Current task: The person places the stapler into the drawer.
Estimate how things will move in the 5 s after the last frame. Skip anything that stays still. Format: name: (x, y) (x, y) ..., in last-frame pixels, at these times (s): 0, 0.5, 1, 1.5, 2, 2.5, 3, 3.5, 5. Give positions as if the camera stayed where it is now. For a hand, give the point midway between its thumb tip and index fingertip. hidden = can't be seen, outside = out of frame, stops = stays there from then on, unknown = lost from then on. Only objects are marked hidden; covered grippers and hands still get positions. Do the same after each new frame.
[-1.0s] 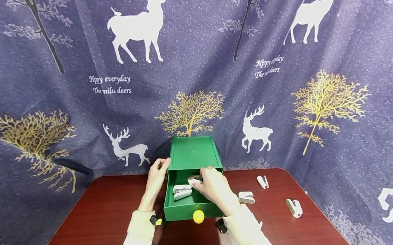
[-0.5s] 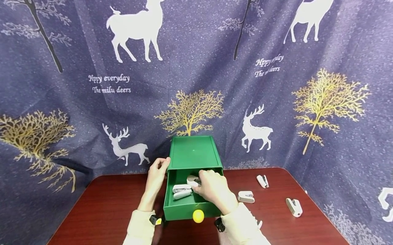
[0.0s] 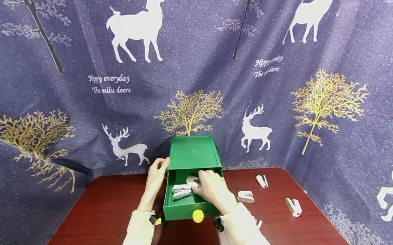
right hand: (197, 187) (195, 184) (206, 186) (234, 197) (244, 206) (255, 214) (256, 219) (255, 223) (256, 226)

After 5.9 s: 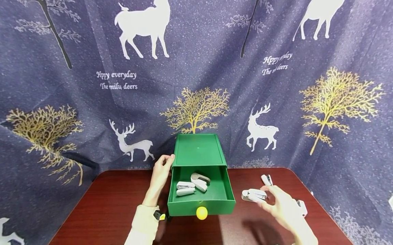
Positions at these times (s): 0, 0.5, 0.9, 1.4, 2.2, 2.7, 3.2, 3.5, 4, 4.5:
small white stapler: (257, 196) (252, 183) (242, 180) (225, 180) (210, 187) (210, 191) stops
right hand: (259, 198) (255, 186) (245, 181) (227, 182) (213, 189) (213, 192) (215, 193) (215, 193) (211, 190) (209, 184)

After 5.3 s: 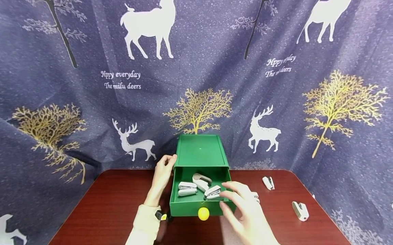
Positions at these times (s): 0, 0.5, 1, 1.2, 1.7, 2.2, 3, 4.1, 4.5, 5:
green drawer with yellow knob: (203, 193) (203, 193) (203, 194) (202, 194) (202, 194) (203, 191) (202, 182) (201, 175) stops
right hand: (220, 201) (206, 215) (200, 218) (200, 218) (198, 216) (200, 212) (199, 194) (198, 179) stops

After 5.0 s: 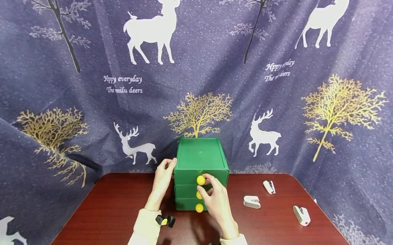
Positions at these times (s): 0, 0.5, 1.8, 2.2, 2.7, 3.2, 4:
green drawer with yellow knob: (200, 193) (200, 193) (200, 193) (200, 193) (200, 195) (200, 199) (201, 206)
right hand: (199, 182) (203, 188) (197, 196) (197, 196) (198, 201) (197, 209) (198, 224)

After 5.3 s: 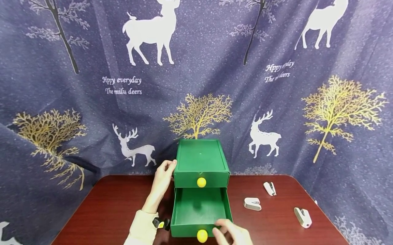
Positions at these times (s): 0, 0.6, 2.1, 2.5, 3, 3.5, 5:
small white stapler: (303, 217) (303, 217) (302, 215) (301, 214) (301, 214) (300, 213) (251, 200)
right hand: (214, 229) (266, 216) (297, 211) (299, 211) (301, 213) (301, 217) (249, 201)

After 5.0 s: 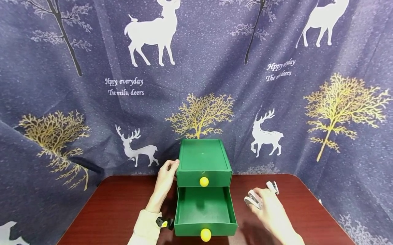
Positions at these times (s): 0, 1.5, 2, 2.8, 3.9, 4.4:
small white stapler: (254, 199) (198, 202) (191, 204) (187, 207) stops
right hand: (252, 200) (196, 204) (191, 208) (187, 209) (191, 211) (222, 199)

